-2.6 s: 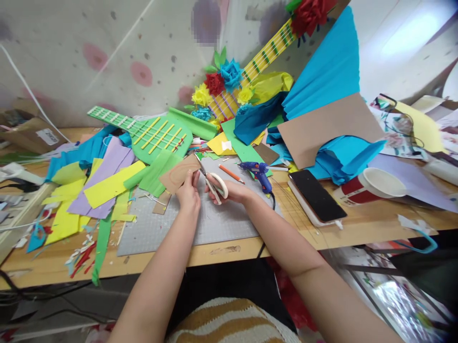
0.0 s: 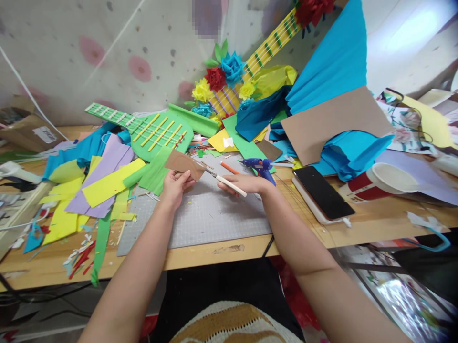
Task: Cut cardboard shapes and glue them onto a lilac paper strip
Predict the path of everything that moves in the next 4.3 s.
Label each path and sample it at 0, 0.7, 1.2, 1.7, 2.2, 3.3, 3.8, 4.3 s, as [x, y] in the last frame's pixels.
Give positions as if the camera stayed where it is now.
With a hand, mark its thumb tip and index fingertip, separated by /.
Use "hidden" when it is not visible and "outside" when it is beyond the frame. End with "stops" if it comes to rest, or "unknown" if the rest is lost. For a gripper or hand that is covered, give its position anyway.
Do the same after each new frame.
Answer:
brown cardboard piece: [185, 165] [186, 166] [190, 168] [191, 168] [194, 169] [199, 172] [195, 167] [183, 162]
left hand: [193, 170]/[185, 169] [195, 172]/[190, 170] [199, 175]/[193, 172] [200, 176]/[195, 171] [202, 176]/[197, 172] [210, 179]/[204, 175] [195, 173]/[191, 168] [171, 166]/[173, 165]

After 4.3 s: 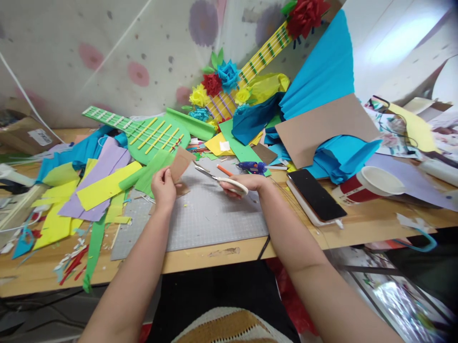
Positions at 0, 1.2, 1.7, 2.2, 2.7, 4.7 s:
brown cardboard piece: [180, 165] [189, 165] [192, 167] [192, 167] [194, 170] [191, 197]
white-handled scissors: [223, 180] [214, 174] [217, 175] [218, 174] [218, 175] [215, 146]
left hand: [168, 169]/[170, 168] [179, 170]/[180, 167] [183, 172]/[184, 168] [184, 173]/[185, 169] [186, 174]/[187, 170] unknown
right hand: [219, 187]/[232, 192] [205, 175]/[212, 187] [209, 176]/[216, 187] [212, 177]/[222, 185] [211, 182]/[220, 186] [212, 153]/[219, 147]

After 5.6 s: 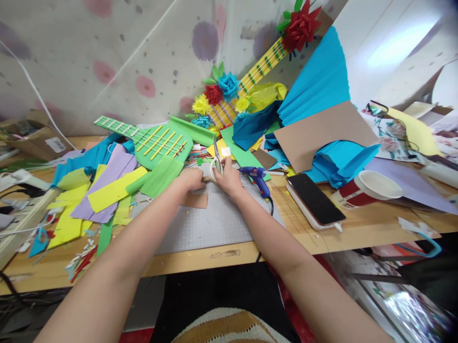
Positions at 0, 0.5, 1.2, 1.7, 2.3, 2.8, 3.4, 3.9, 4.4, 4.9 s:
brown cardboard piece: [195, 201] [195, 201] [195, 201] [195, 201] [189, 200] [210, 165] [195, 179] [203, 172] [193, 154] [178, 182]
white-handled scissors: [217, 162] [215, 170] [217, 168] [216, 170] [221, 173] stops
lilac paper strip: [110, 176] [110, 176] [105, 179] [105, 156] [126, 137] [192, 184] [188, 186] [192, 183] [183, 166] [196, 168]
thin cardboard offcut strip: [207, 179] [100, 205] hidden hidden [89, 213] stops
left hand: [207, 187]/[200, 184] [87, 207]/[97, 204] [138, 172]/[126, 165] [101, 161]/[92, 157] [112, 133]/[106, 129] [177, 173]/[180, 172] [189, 176]/[189, 171] [188, 179]/[187, 174] [175, 180]/[174, 176] [197, 188]/[195, 179]
right hand: [215, 168]/[221, 163] [216, 174]/[220, 170] [222, 176]/[222, 171] [221, 175]/[220, 171] [197, 207]/[200, 194] [215, 167]/[216, 171] [203, 182]/[208, 183] [213, 176]/[214, 179] [204, 153]/[203, 155] [195, 185]/[189, 181]

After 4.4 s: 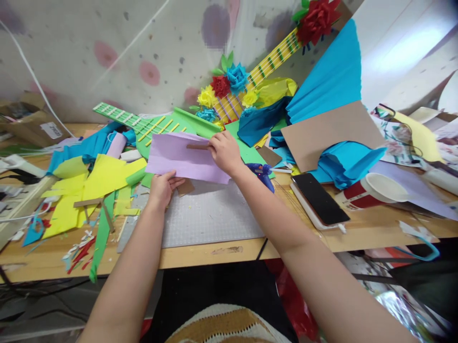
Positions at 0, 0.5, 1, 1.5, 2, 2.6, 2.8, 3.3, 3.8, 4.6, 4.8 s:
brown cardboard piece: [199, 147] [184, 175] [185, 174] [186, 173] [190, 173] [188, 175] [181, 170] [193, 173] stops
lilac paper strip: [188, 159] [201, 162] [200, 161] [202, 162] [202, 162] [200, 166] [196, 160] [205, 161] [208, 160] stops
left hand: [178, 173]/[177, 169] [200, 182]/[199, 173] [194, 175]/[198, 172] [196, 177]/[197, 169] [194, 185]/[196, 171] [185, 172]/[186, 167] [178, 169]/[180, 164] [185, 171]/[183, 168] [188, 175]/[185, 167] [191, 180]/[186, 169] [192, 179]/[186, 168]
right hand: [209, 147]/[207, 149] [198, 179]/[191, 175] [201, 177]/[196, 175] [198, 182]/[195, 174] [201, 171]/[196, 172] [202, 169]/[199, 162] [201, 172]/[208, 174] [204, 170]/[216, 164] [204, 169]/[207, 172] stops

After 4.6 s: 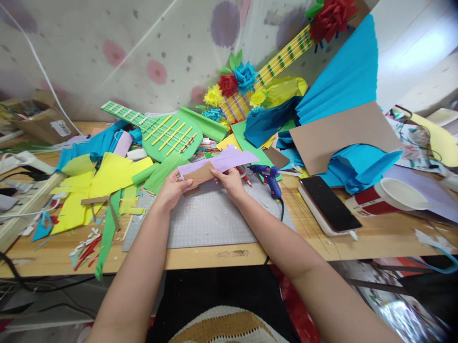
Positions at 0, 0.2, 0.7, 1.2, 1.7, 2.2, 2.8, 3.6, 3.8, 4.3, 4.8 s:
brown cardboard piece: [200, 174] [200, 173] [197, 174] [173, 160] [131, 154] [178, 162] [184, 177] [188, 179] [189, 179] [190, 180] [199, 182]
white-handled scissors: hidden hidden hidden [227, 167] [231, 163] [226, 157] [221, 178] [223, 185] [224, 184] stops
lilac paper strip: [217, 161] [218, 161] [215, 162] [194, 158] [188, 165] stops
left hand: [197, 181]/[192, 168] [198, 179]/[192, 168] [195, 179]/[184, 168] [171, 168]/[156, 161] [134, 168]/[129, 169] [172, 167]/[170, 167] [180, 178]/[178, 173] [185, 181]/[185, 175] [185, 181]/[185, 175] [187, 181]/[186, 176] [193, 183]/[194, 179]
right hand: [211, 170]/[215, 171] [211, 170]/[215, 170] [210, 170]/[212, 171] [232, 169]/[231, 163] [231, 168]/[237, 162] [219, 169]/[228, 158] [216, 186]/[223, 179] [216, 191]/[225, 185] stops

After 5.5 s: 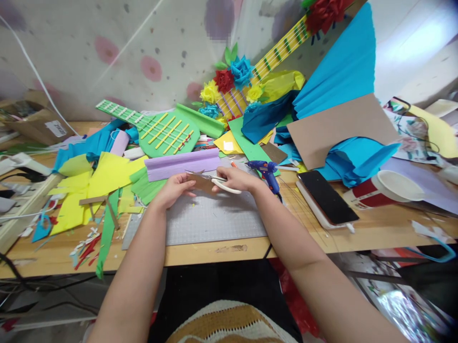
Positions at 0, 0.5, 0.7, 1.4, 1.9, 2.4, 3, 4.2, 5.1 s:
brown cardboard piece: [201, 182] [178, 170] [189, 175] [208, 170] [209, 169] [215, 157] [201, 169] [188, 168] [189, 169]
white-handled scissors: [219, 182] [223, 158] [224, 163] [232, 165] stops
lilac paper strip: [182, 164] [182, 164] [182, 164] [190, 171] [180, 165] [170, 149] [195, 159] [197, 164] [197, 164]
blue hot glue gun: [266, 171] [266, 171] [266, 171] [266, 171] [266, 171] [266, 171] [266, 171] [249, 156] [226, 171]
left hand: [199, 183]/[200, 179] [172, 169]/[168, 166] [182, 172]/[178, 163] [193, 175]/[190, 166] [164, 160]/[163, 161] [175, 165]/[169, 161] [205, 167]/[203, 165] [181, 161]/[188, 160] [182, 163]/[188, 161]
right hand: [212, 191]/[222, 181] [222, 167]/[228, 161] [225, 169]/[227, 161] [211, 173]/[214, 171] [211, 172]/[215, 170] [218, 160]/[223, 161] [202, 179]/[206, 179] [244, 163]/[244, 169] [223, 177]/[231, 181]

